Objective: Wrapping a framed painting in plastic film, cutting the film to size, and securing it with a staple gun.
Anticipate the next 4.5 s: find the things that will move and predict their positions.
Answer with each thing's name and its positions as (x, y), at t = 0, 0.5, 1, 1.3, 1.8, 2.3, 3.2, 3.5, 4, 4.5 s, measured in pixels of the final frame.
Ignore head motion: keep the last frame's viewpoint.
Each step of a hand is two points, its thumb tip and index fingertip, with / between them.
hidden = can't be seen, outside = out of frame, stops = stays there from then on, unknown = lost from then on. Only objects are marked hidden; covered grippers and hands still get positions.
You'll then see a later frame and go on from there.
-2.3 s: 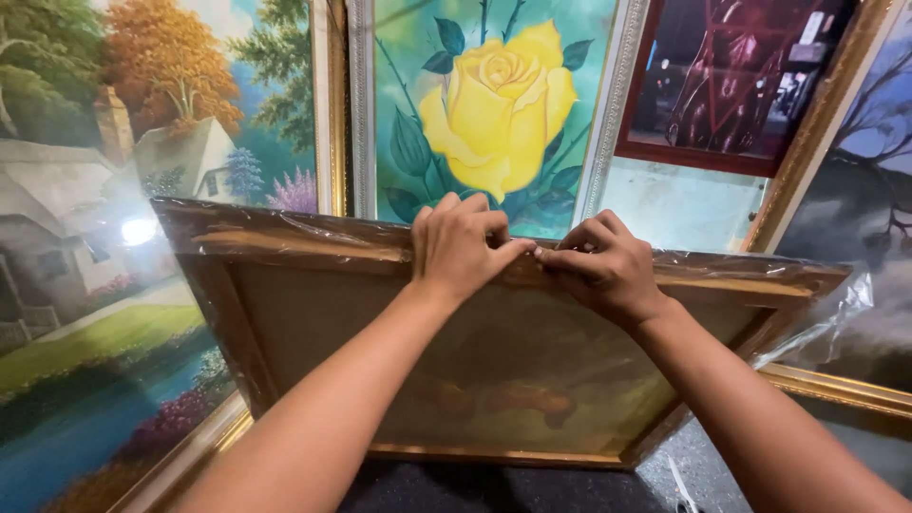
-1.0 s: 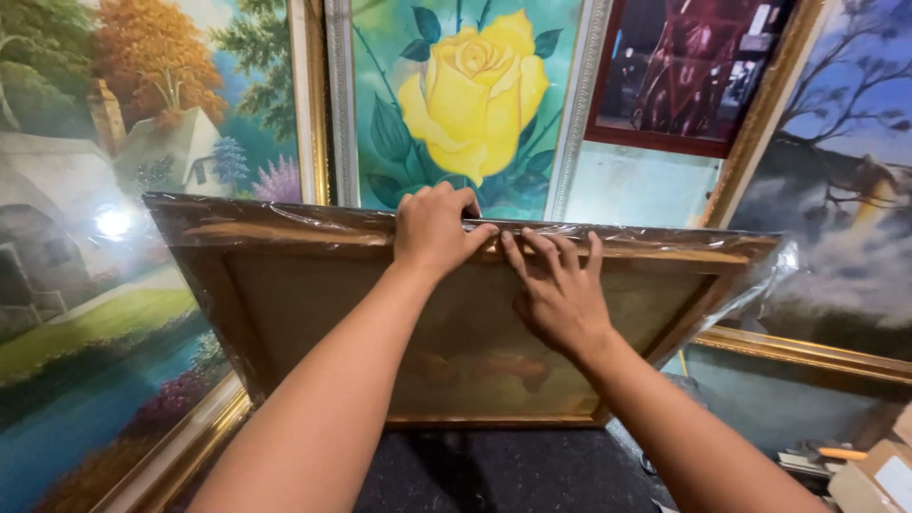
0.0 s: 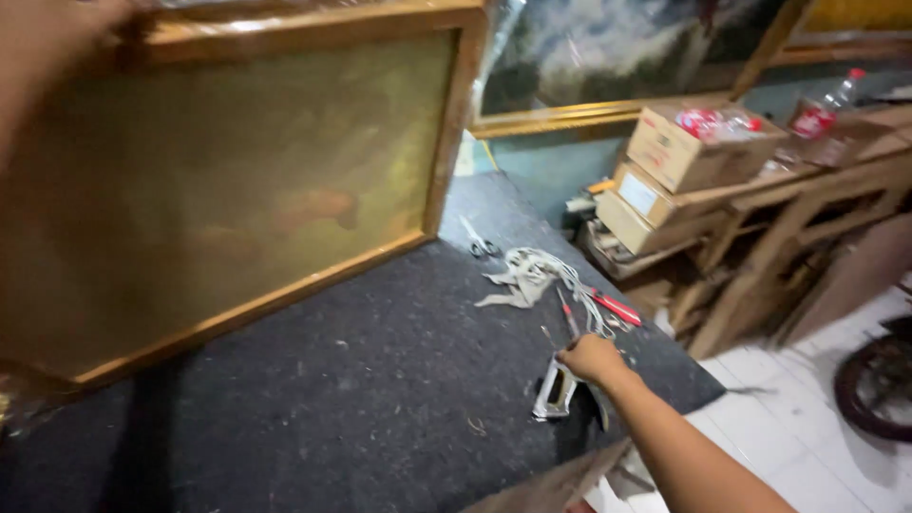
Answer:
framed bird painting in plastic film: hidden hidden (237, 183) (190, 193) (169, 198) (161, 200) (175, 203) (172, 202) (167, 197) (163, 200)
metal staple gun with yellow handle: (557, 389) (559, 385) (504, 294) (444, 188) (241, 57) (176, 56) (218, 81) (150, 58) (84, 35) (86, 38)
right hand: (559, 355)/(567, 355) (577, 396)/(584, 406) (513, 309)/(520, 311) (454, 214)/(431, 195) (236, 98)/(283, 90) (173, 107)/(235, 54) (204, 107)/(253, 111) (188, 105)/(216, 77) (118, 86)/(171, 39) (142, 96)/(165, 36)

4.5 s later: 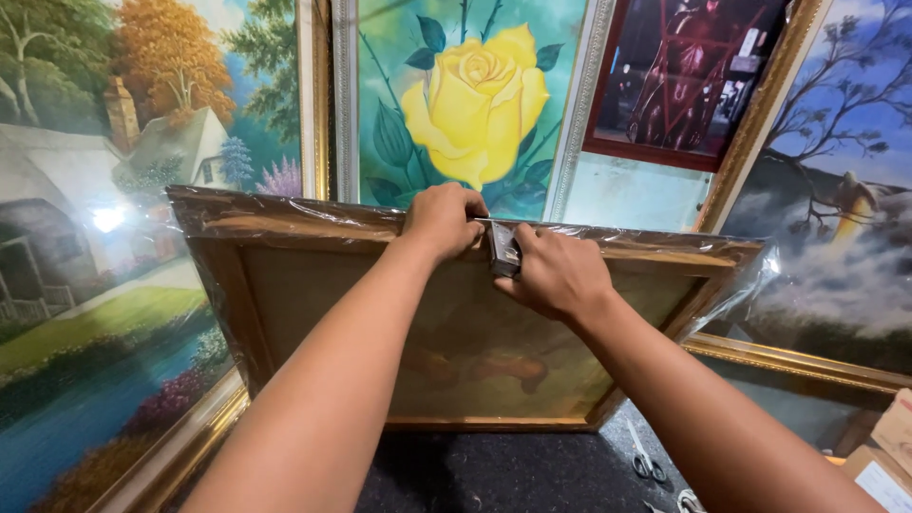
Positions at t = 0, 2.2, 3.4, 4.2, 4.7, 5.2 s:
framed bird painting in plastic film: (456, 335) hidden (574, 426) outside outside outside
metal staple gun with yellow handle: (503, 249) outside stops
right hand: (501, 279)/(527, 248) outside (894, 442)/(836, 431) outside outside outside

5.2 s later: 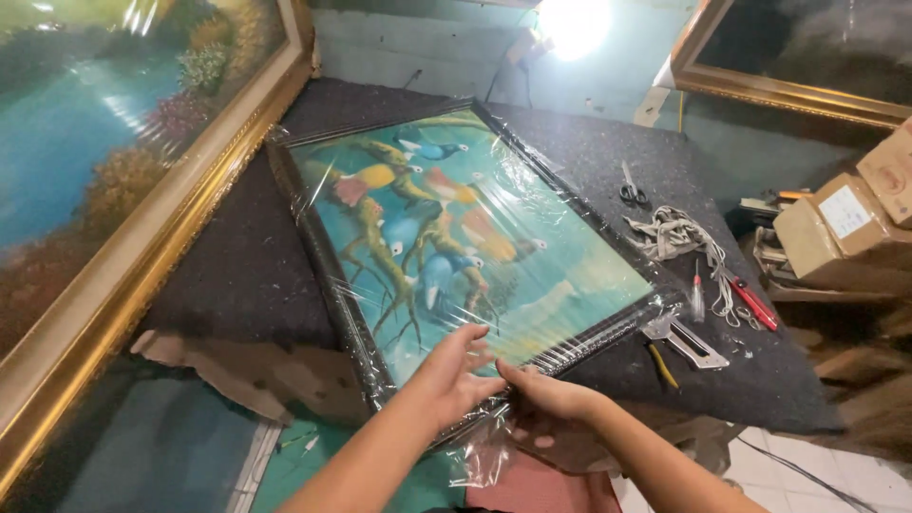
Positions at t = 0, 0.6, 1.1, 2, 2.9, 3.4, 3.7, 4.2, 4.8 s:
framed bird painting in plastic film: (463, 249) (457, 246) (467, 237) (613, 247) (483, 193) (475, 224) (460, 213) (446, 224) (450, 227)
left hand: (482, 329)/(489, 352) (340, 285)/(315, 296) (331, 265)/(324, 291) (498, 192)/(474, 180) (445, 242)/(448, 250) (376, 294)/(381, 309) (371, 289)/(370, 302) (365, 332)/(361, 340) (346, 349)/(343, 354)
right hand: (496, 355)/(490, 390) (532, 216)/(552, 217) (574, 175)/(586, 199) (759, 278)/(762, 265) (472, 248)/(435, 264) (501, 317)/(500, 323) (525, 309)/(522, 312) (526, 339)/(528, 351) (537, 364)/(535, 368)

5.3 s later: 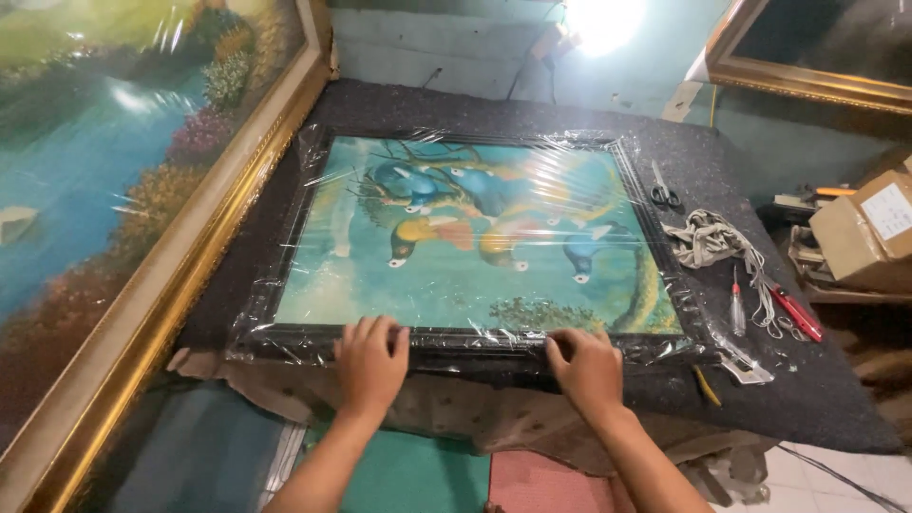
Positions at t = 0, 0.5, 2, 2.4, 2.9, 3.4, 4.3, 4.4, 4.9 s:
framed bird painting in plastic film: (475, 235) (473, 234) (500, 82) (486, 69) (490, 58) (487, 57) (479, 47) (480, 43) (483, 37)
left hand: (408, 330)/(401, 336) (476, 346)/(468, 312) outside outside outside outside outside outside outside
right hand: (547, 343)/(551, 352) (490, 358)/(492, 316) outside outside outside outside outside outside outside

